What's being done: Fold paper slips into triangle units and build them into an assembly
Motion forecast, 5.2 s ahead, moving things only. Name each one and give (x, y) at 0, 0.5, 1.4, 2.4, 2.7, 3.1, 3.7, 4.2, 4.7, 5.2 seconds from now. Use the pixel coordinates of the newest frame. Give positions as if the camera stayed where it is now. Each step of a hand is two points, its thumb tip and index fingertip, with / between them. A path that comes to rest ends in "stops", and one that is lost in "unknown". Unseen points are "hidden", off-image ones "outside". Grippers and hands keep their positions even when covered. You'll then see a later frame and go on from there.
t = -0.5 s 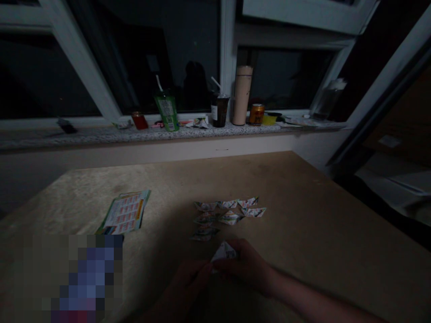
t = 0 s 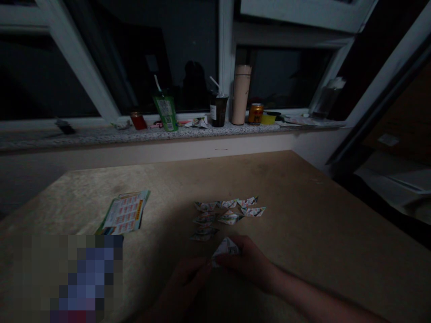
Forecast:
folded printed paper slip: (224, 250) (224, 253) (218, 245) (224, 243) (222, 247) (219, 255) (219, 254) (215, 262) (211, 258) (212, 252)
left hand: (208, 265)/(210, 267) (209, 269)/(210, 268) (205, 256)/(203, 263) (215, 265)/(216, 236) (216, 272)/(217, 234) (222, 274)/(223, 239) (224, 270)/(228, 247) (211, 263)/(217, 239) (201, 256)/(211, 233) (218, 265)/(216, 245)
right hand: (213, 260)/(217, 262) (212, 265)/(220, 267) (217, 253)/(217, 253) (223, 246)/(220, 242) (219, 260)/(221, 247) (215, 274)/(217, 252) (216, 271)/(216, 248) (222, 263)/(210, 249) (228, 267)/(209, 257) (223, 248)/(223, 243)

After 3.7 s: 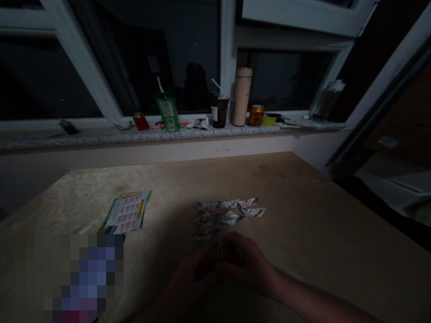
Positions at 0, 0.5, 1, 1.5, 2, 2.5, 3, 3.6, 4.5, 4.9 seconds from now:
folded printed paper slip: (220, 253) (216, 261) (213, 257) (213, 252) (213, 249) (211, 253) (215, 254) (217, 258) (219, 266) (215, 254)
left hand: (225, 269)/(229, 246) (212, 262)/(218, 239) (202, 255)/(212, 233) (219, 264)/(217, 245) (218, 259)/(218, 255) (221, 264)/(218, 272) (223, 266)/(220, 273) (225, 269)/(221, 278) (228, 274)/(219, 288) (224, 263)/(218, 274)
right hand: (217, 270)/(217, 248) (223, 262)/(211, 248) (229, 266)/(211, 256) (224, 248)/(224, 242) (221, 248)/(221, 266) (220, 252)/(222, 271) (218, 259)/(216, 279) (219, 251)/(226, 261) (215, 254)/(220, 269) (219, 244)/(220, 265)

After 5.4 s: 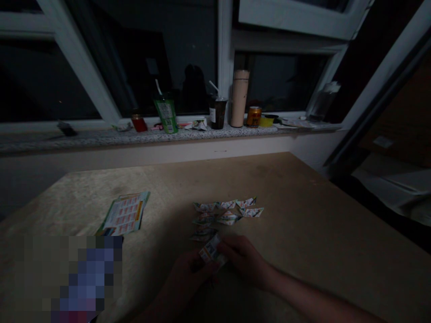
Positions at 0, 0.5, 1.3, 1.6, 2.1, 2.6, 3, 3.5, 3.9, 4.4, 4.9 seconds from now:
folded printed paper slip: (213, 252) (213, 257) (218, 260) (219, 258) (219, 265) (223, 281) (219, 270) (213, 258) (212, 254) (211, 251) (214, 246)
left hand: (221, 260)/(215, 271) (202, 250)/(207, 258) (206, 263)/(207, 261) (206, 262)/(204, 266) (211, 260)/(215, 274) (221, 271)/(218, 295) (226, 276)/(219, 300) (222, 274)/(218, 296) (221, 266)/(213, 288) (210, 255)/(216, 277) (203, 244)/(209, 249)
right hand: (218, 248)/(219, 265) (218, 252)/(227, 271) (219, 273)/(221, 280) (219, 270)/(222, 278) (218, 280)/(225, 287) (214, 258)/(228, 273) (217, 248)/(228, 265) (217, 249)/(224, 270) (220, 246)/(227, 268) (222, 245)/(231, 263) (219, 265)/(218, 232)

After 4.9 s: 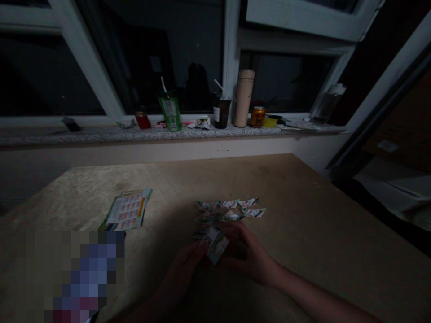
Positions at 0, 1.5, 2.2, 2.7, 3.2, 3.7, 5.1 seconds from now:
folded printed paper slip: (215, 244) (214, 250) (214, 255) (212, 254) (212, 256) (213, 259) (212, 264)
left hand: (205, 242)/(211, 247) (205, 246)/(211, 241) (216, 257)/(218, 252) (211, 250)/(213, 249) (213, 248)/(214, 253) (216, 252)/(218, 255) (216, 254)/(217, 270)
right hand: (221, 263)/(221, 230) (219, 262)/(215, 257) (217, 262)/(217, 259) (221, 253)/(221, 254) (219, 254)/(224, 239) (220, 257)/(227, 270) (219, 257)/(229, 275)

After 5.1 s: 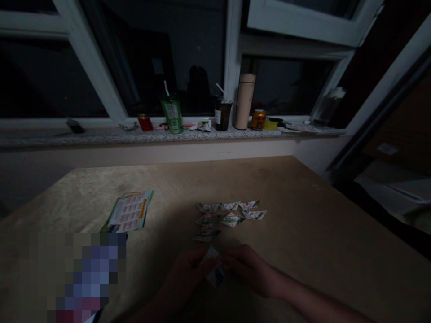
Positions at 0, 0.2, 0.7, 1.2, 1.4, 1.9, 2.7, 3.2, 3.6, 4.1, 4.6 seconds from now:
folded printed paper slip: (214, 266) (214, 267) (214, 267) (217, 265) (218, 265) (220, 271) (223, 265) (220, 263) (218, 265) (215, 264) (220, 277)
left hand: (218, 257)/(219, 272) (218, 256)/(221, 272) (218, 255)/(220, 271) (211, 257)/(212, 259) (213, 254)/(219, 273) (217, 262)/(218, 280) (216, 259)/(220, 286) (213, 257)/(216, 268) (218, 256)/(219, 278) (221, 259)/(220, 277) (224, 269)/(223, 289)
right hand: (221, 259)/(231, 278) (221, 259)/(230, 279) (221, 260)/(230, 280) (224, 254)/(230, 272) (224, 255)/(229, 274) (216, 267)/(222, 281) (221, 258)/(226, 274) (223, 255)/(234, 272) (222, 258)/(235, 272) (222, 258)/(235, 277) (217, 259)/(229, 276)

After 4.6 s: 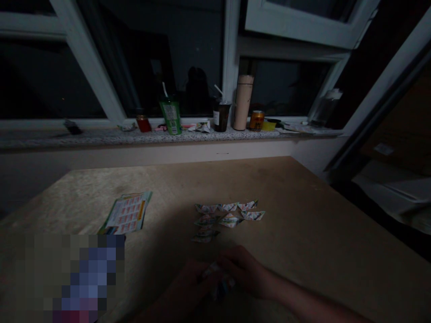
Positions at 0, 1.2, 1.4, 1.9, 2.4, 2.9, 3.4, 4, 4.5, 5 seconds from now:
folded printed paper slip: (218, 278) (218, 264) (219, 264) (220, 256) (224, 248) (219, 254) (215, 260) (212, 257) (216, 258) (216, 257)
left hand: (223, 270)/(222, 291) (211, 252)/(216, 282) (211, 253)/(216, 277) (207, 249)/(215, 284) (205, 249)/(214, 249) (219, 271)/(225, 259) (213, 260)/(221, 253) (208, 248)/(214, 247) (213, 254)/(219, 259) (213, 255)/(218, 263)
right hand: (215, 260)/(227, 277) (220, 256)/(235, 272) (222, 254)/(232, 275) (224, 250)/(241, 262) (227, 256)/(246, 272) (217, 272)/(220, 280) (227, 254)/(224, 238) (226, 269)/(217, 268) (222, 282)/(215, 268) (221, 275)/(214, 268)

